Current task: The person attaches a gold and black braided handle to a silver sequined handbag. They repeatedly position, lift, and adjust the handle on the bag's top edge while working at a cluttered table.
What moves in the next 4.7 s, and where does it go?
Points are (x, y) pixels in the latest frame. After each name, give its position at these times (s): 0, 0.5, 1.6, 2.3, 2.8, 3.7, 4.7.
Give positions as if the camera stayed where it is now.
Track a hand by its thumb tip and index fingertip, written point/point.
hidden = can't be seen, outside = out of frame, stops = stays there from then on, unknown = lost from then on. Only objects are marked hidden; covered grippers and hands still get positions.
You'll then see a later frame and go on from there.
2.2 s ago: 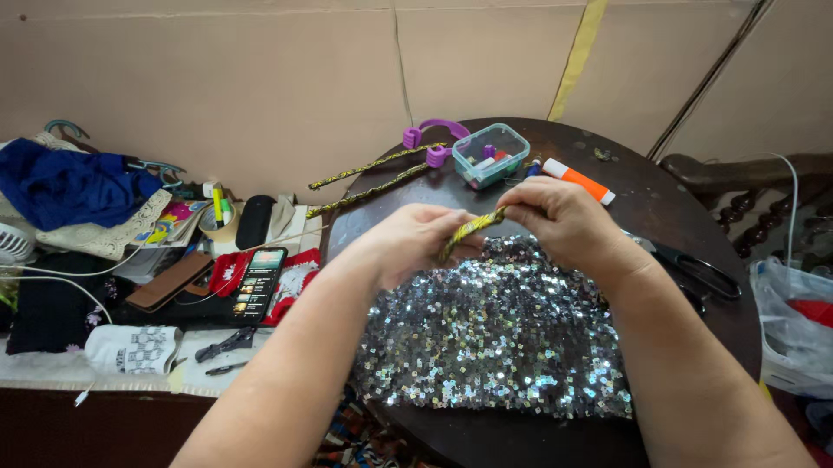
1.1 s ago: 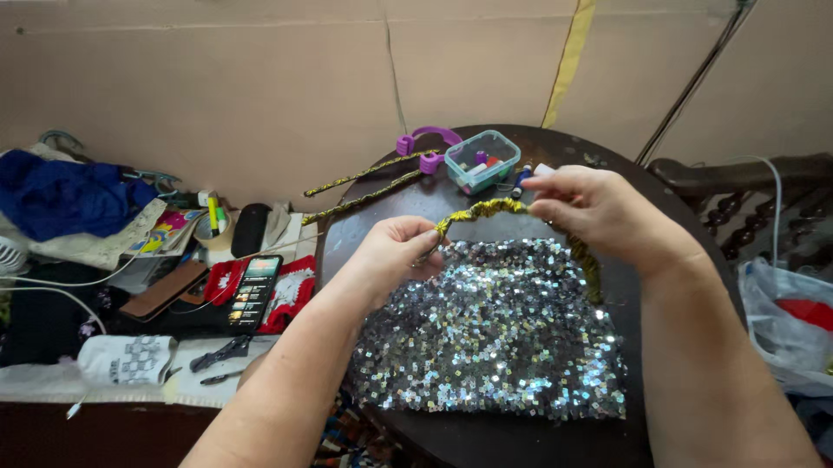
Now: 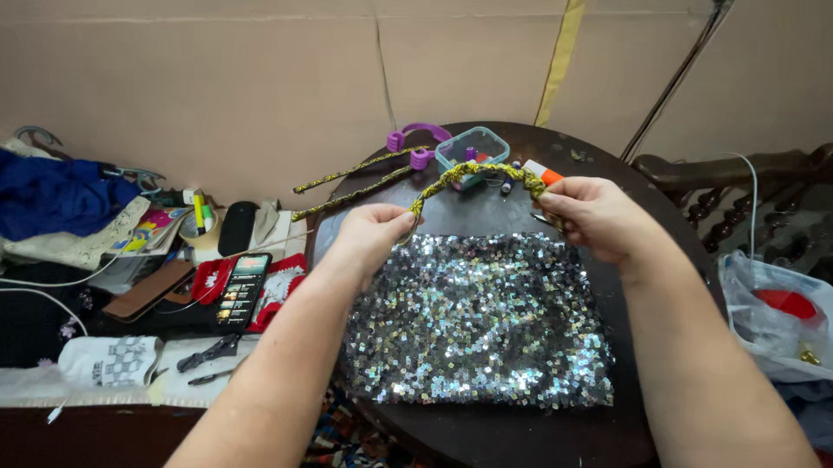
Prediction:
gold and black braided handle: (482, 168) (466, 170) (466, 184) (464, 180) (467, 196) (468, 179) (476, 172)
left hand: (416, 214)/(422, 219) (413, 234)/(403, 227) (414, 238)/(404, 237) (417, 239)/(401, 234) (418, 249)/(404, 240) (420, 227)/(408, 225) (417, 222)/(406, 212)
right hand: (545, 198)/(541, 206) (515, 215)/(513, 213) (511, 226)/(510, 221) (511, 226)/(513, 219) (519, 252)/(524, 252) (515, 224)/(518, 221) (524, 227)/(528, 224)

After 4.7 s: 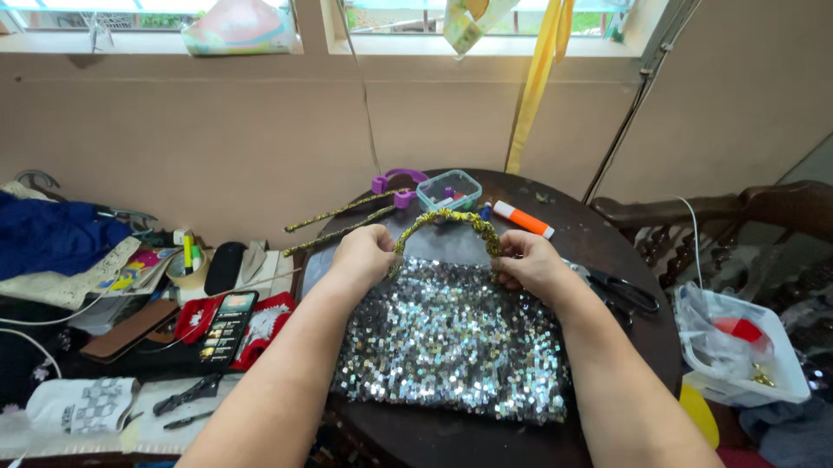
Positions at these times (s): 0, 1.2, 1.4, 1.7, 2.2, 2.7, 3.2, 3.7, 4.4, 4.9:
gold and black braided handle: (449, 216) (459, 240) (457, 241) (468, 227) (472, 229) (454, 217) (448, 214) (450, 210) (448, 204) (450, 211)
left hand: (397, 261)/(387, 252) (404, 268)/(412, 257) (406, 267)/(413, 257) (392, 258)/(400, 249) (419, 279)/(421, 271) (399, 262)/(395, 258) (399, 249)/(394, 246) (407, 228)/(414, 242) (399, 222)/(400, 234) (402, 258)/(406, 251)
right hand: (493, 263)/(496, 260) (472, 250)/(466, 232) (473, 245)/(461, 234) (491, 243)/(482, 237) (496, 233)/(490, 231) (500, 258)/(501, 262) (487, 263)/(490, 267) (498, 258)/(495, 257) (489, 255)/(491, 260) (500, 260)/(502, 263)

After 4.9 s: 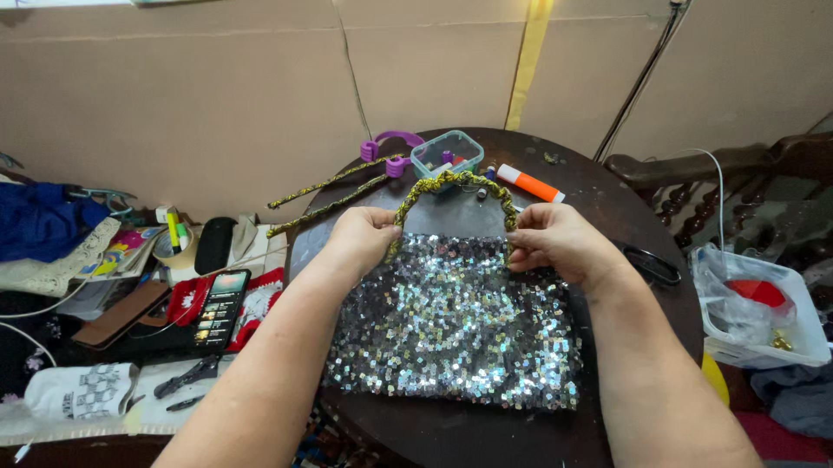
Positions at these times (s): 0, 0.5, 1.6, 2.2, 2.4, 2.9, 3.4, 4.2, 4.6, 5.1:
gold and black braided handle: (453, 178) (447, 190) (449, 190) (453, 194) (449, 199) (445, 195) (449, 169) (462, 114) (441, 137) (449, 132)
left hand: (401, 232)/(406, 224) (396, 240)/(386, 234) (394, 244)/(394, 234) (401, 260)/(392, 247) (402, 261)/(389, 245) (404, 251)/(388, 249) (401, 230)/(395, 220) (354, 253)/(354, 240) (345, 252)/(347, 243) (340, 240)/(343, 231)
right hand: (510, 232)/(513, 235) (494, 233)/(498, 234) (490, 236)/(496, 241) (493, 242)/(502, 247) (492, 246)/(501, 250) (487, 238)/(497, 240) (503, 222)/(507, 221) (495, 170)/(493, 173) (495, 179)/(494, 188) (432, 256)/(428, 236)

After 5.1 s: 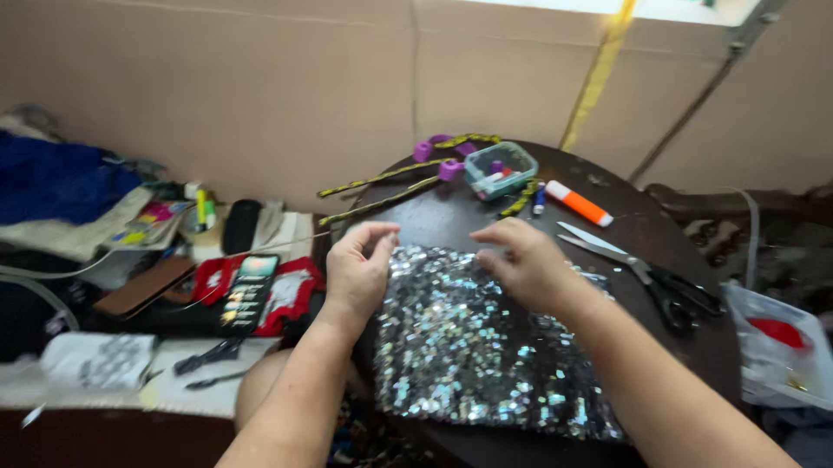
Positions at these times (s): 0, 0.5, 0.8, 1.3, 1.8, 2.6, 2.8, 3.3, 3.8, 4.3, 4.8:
left hand: (395, 235)/(398, 227) (237, 251)/(244, 241) (251, 253)/(255, 250) (199, 266)/(201, 268) (297, 258)/(307, 260) (449, 270)/(458, 256) (574, 392)/(602, 345) (646, 402)/(653, 370) (677, 423)/(681, 404) outside outside
right hand: (484, 261)/(479, 240) (430, 295)/(417, 262) (420, 270)/(420, 255) (426, 254)/(422, 245) (424, 258)/(422, 249) (534, 173)/(526, 165) (581, 194)/(575, 189) (775, 331)/(783, 310) (781, 345)/(767, 335) (765, 356)/(762, 338) (748, 344)/(760, 341)

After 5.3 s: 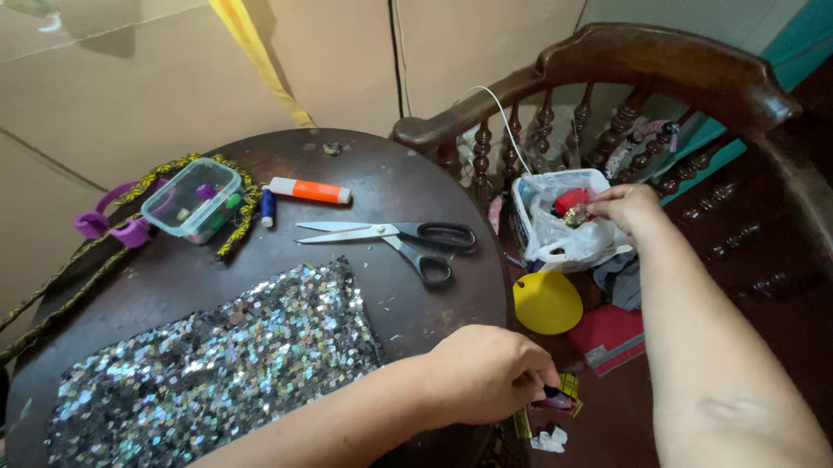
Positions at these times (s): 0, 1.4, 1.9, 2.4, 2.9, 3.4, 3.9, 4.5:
long gold and black cord: (68, 302) (68, 302) (68, 302) (68, 302) (68, 302) (84, 315) (82, 275) (76, 322)
metallic zigzag trim strip: (575, 216) (639, 108) (333, 266) (323, 297) (201, 319) (159, 326) (365, 347) (406, 318)
left hand: (535, 392)/(549, 387) (441, 300)/(454, 265) (229, 290)/(250, 265) (153, 356)/(165, 338) (57, 365)/(47, 340) (60, 353)/(54, 315) (167, 355)/(183, 311) (175, 346)/(143, 303)
right hand: (588, 210)/(591, 203) outside (245, 251)/(273, 256) (226, 319)/(239, 328) (146, 331)/(161, 340) (147, 301)/(163, 308) (122, 346)/(123, 337) (204, 348)/(208, 338)

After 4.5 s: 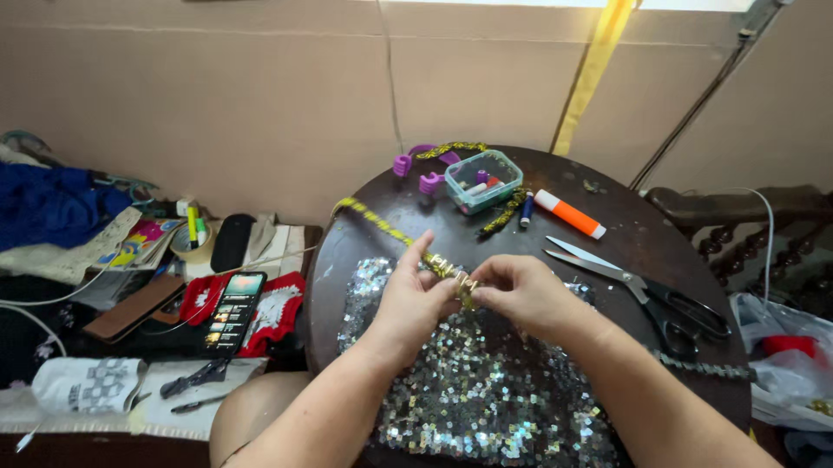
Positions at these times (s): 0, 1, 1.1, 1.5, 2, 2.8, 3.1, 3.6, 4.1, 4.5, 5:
gold and black braided handle: (479, 147) (479, 147) (476, 144) (495, 150) (533, 143) (498, 204) (504, 197) (492, 178) (490, 187) (470, 191) (486, 168)
long gold and black cord: (384, 226) (541, 313) stops
metallic zigzag trim strip: (690, 365) (734, 359) (734, 358) (731, 355) (734, 360) (749, 369) (743, 368) (742, 367) (741, 365) (745, 367) hidden
left hand: (453, 281)/(435, 236) (508, 250)/(499, 247) (495, 236)/(484, 232) (495, 217)/(490, 216) (543, 257)/(535, 245) (453, 215)/(462, 224) (444, 240)/(455, 246) (430, 243)/(452, 238) (428, 238)/(445, 255) (393, 231)/(410, 235) (465, 255)/(464, 250)
right hand: (473, 293)/(473, 287) (553, 221)/(551, 209) (551, 225)/(545, 208) (547, 222)/(535, 222) (566, 199)/(553, 206) (543, 236)/(538, 231) (554, 218)/(549, 221) (552, 210)/(546, 212) (547, 213)/(544, 219) (537, 248)/(528, 241) (543, 230)/(535, 230)

